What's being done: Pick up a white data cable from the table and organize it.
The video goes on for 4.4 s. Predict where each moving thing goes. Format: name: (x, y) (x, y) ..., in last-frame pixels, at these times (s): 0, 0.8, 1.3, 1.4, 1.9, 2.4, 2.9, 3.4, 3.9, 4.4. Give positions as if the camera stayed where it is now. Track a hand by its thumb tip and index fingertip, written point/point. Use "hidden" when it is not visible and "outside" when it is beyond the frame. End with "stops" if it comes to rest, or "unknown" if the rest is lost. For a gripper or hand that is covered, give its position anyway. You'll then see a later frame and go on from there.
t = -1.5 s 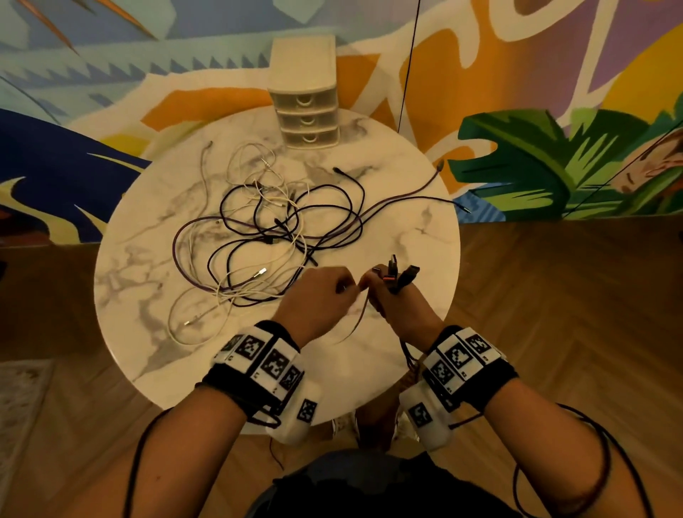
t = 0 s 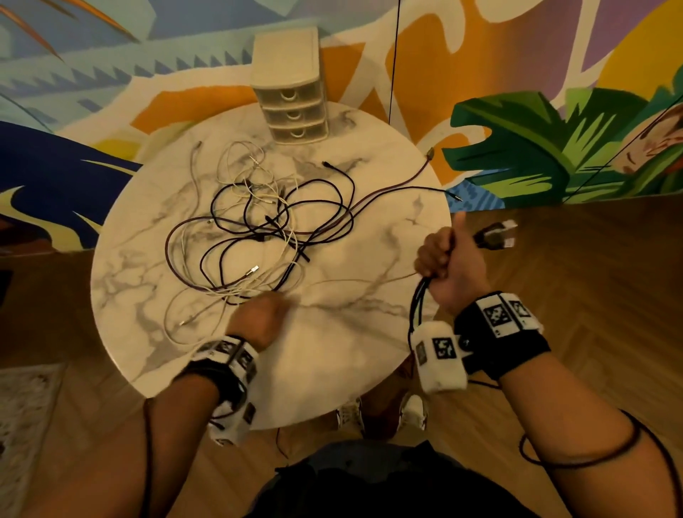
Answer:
bundle of USB cables: (478, 241) (470, 223) (388, 224) (398, 218) (471, 195) (433, 221) (404, 215) (336, 217) (366, 219) (433, 200)
white data cable: (352, 280) (361, 252) (311, 237) (348, 247) (350, 195) (391, 239) (329, 313) (289, 243) (314, 241) (346, 250)
left hand: (295, 300)/(292, 304) (301, 275)/(298, 285) (350, 246)/(353, 239) (333, 261)/(335, 266) (238, 202)/(242, 204) (248, 217)/(250, 226) (271, 252)/(270, 263) (278, 272)/(274, 241) (309, 272)/(304, 239) (306, 288)/(301, 299)
right hand: (460, 212)/(445, 247) (441, 202)/(399, 221) (357, 218)/(346, 246) (367, 215)/(347, 236) (447, 172)/(416, 186) (410, 205)/(373, 231) (381, 213)/(376, 255) (314, 217)/(296, 236) (341, 220)/(324, 242) (405, 193)/(378, 207)

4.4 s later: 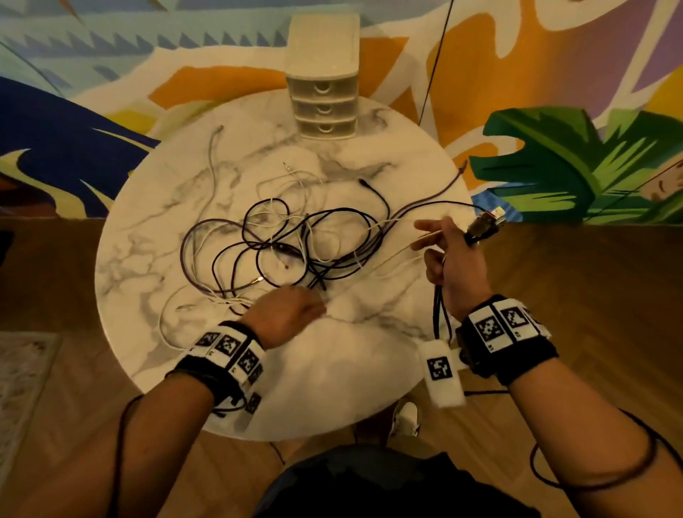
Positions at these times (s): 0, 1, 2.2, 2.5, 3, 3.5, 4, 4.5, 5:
bundle of USB cables: (477, 230) outside (674, 228) (674, 203) outside outside outside (622, 326) (631, 366)
white data cable: (374, 269) (588, 424) (608, 278) (634, 286) (661, 311) outside (628, 353) (565, 361) (605, 371)
left hand: (326, 305)/(318, 313) (486, 357)/(486, 350) outside outside outside outside outside outside outside
right hand: (445, 217)/(414, 228) outside (573, 335)/(572, 352) (582, 345)/(575, 350) (630, 388)/(617, 394) (574, 364)/(561, 339) outside/(661, 249) (617, 247)/(597, 272) (586, 285)/(606, 289)

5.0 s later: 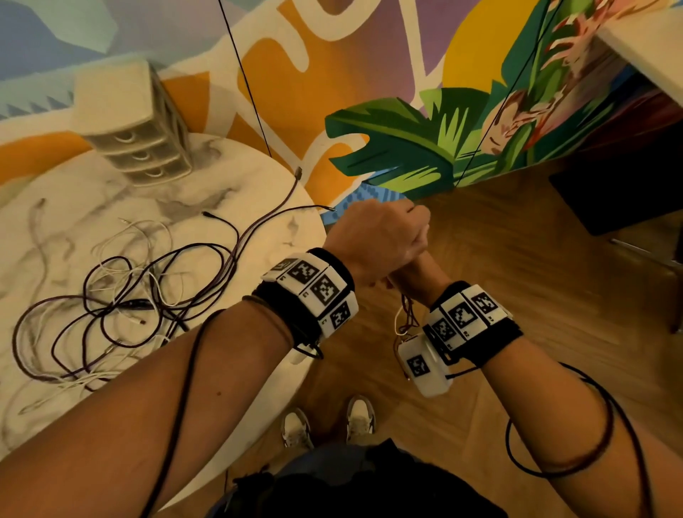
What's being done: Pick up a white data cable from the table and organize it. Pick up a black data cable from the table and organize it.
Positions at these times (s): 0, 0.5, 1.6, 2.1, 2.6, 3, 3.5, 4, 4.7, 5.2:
bundle of USB cables: (407, 310) (366, 319) (324, 268) (260, 273) (263, 263) (231, 286) (245, 284) (242, 293) (267, 288) (320, 233)
white data cable: (399, 320) (352, 349) (311, 354) hidden hidden hidden hidden hidden hidden hidden
black data cable: (254, 230) (254, 230) (228, 275) (205, 283) (210, 308) (185, 263) (185, 252) (192, 234) (204, 231) (236, 304)
left hand: (422, 228)/(409, 232) (412, 237)/(395, 233) (206, 323)/(208, 325) (234, 329)/(235, 331) (183, 318)/(174, 333) (187, 289)/(188, 288) (220, 279)/(224, 276) (227, 277)/(236, 271) (238, 270)/(235, 270) (268, 312)/(283, 287)
right hand: (371, 253)/(374, 253) (362, 263)/(348, 253) (299, 278)/(281, 304) (242, 294)/(246, 306) (238, 263)/(237, 281) (218, 297)/(225, 316) (218, 301)/(207, 318) (217, 303)/(208, 337) (238, 295)/(237, 321) (285, 223)/(286, 257)

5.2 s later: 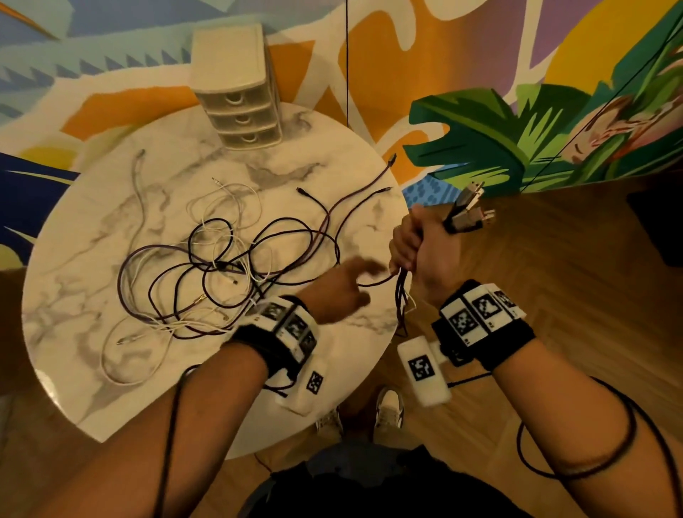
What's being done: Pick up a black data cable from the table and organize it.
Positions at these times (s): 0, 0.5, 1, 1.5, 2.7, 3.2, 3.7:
bundle of USB cables: (457, 221) (418, 244) (501, 230) (550, 258) (542, 198) (562, 182) (524, 135)
white data cable: hidden hidden hidden (471, 356) (507, 130) (501, 152) (517, 14)
black data cable: (352, 280) (352, 245) (450, 306) (493, 346) hidden hidden hidden
left hand: (368, 291)/(384, 270) (331, 251)/(315, 264) (455, 324)/(456, 357) (517, 307)/(514, 282) (580, 194)/(531, 210) (583, 192)/(566, 192) (587, 141)/(575, 138)
right hand: (415, 206)/(418, 241) (382, 228)/(382, 273) (473, 219)/(451, 261) (522, 237)/(492, 261) (492, 244)/(507, 268) (497, 241)/(517, 260) (479, 285)/(470, 292)

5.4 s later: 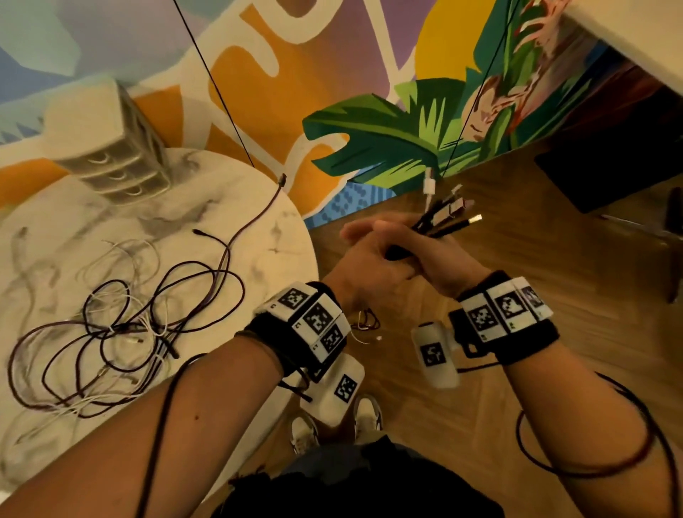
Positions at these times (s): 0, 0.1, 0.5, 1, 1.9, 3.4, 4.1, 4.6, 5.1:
bundle of USB cables: (422, 228) (420, 221) (380, 223) (350, 239) (329, 258) (357, 284) (329, 269) (301, 292) (290, 293)
white data cable: (429, 192) (413, 192) (356, 193) hidden hidden hidden hidden hidden hidden
dark reddish-black data cable: (48, 326) (48, 326) (48, 326) (48, 326) (208, 247) (201, 329) (208, 332) (253, 353) (258, 354)
left hand: (414, 255)/(428, 228) (409, 258)/(419, 219) (357, 203)/(344, 206) (369, 230)/(358, 218) (238, 248)/(236, 245) (299, 336)/(294, 325) (290, 337)/(284, 333) (268, 281)/(268, 288) (270, 288)/(272, 286)
right hand: (377, 222)/(355, 226) (373, 217)/(347, 239) (344, 216)/(329, 242) (289, 254)/(287, 247) (307, 269)/(302, 298) (339, 290)/(324, 316) (301, 268)/(290, 287) (267, 291)/(263, 306) (257, 305)/(254, 317)

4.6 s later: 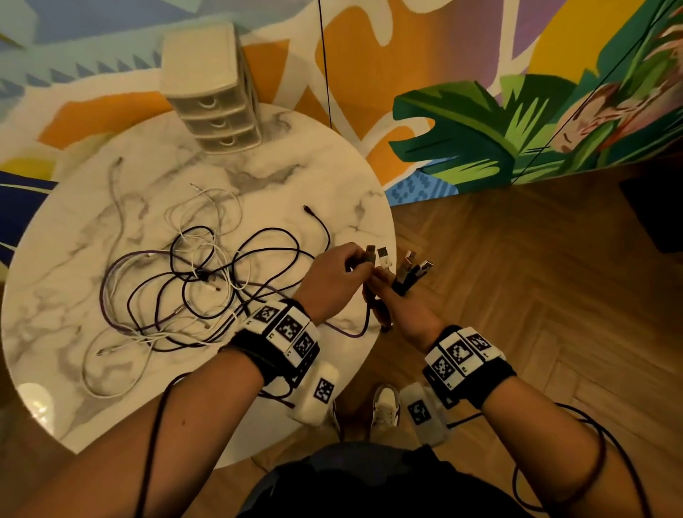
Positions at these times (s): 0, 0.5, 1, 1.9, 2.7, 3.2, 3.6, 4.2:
bundle of USB cables: (403, 280) (399, 279) (409, 275) (356, 262) (349, 272) (371, 253) (353, 263) (410, 249)
dark reddish-black data cable: (336, 328) (343, 337) (272, 306) (225, 296) (283, 284) (239, 285) (256, 302) (273, 288)
left hand: (369, 261)/(367, 268) (380, 270)/(380, 268) (393, 270)/(396, 257) (324, 281)/(324, 276) (287, 309)/(289, 305) (214, 328)/(221, 292) (302, 325)/(299, 285) (241, 310)/(241, 304)
right hand: (369, 272)/(359, 285) (361, 284)/(359, 295) (369, 278)/(367, 295) (325, 256)/(330, 293) (321, 268)/(306, 301) (345, 246)/(321, 269) (326, 260)/(309, 295) (385, 232)/(359, 260)

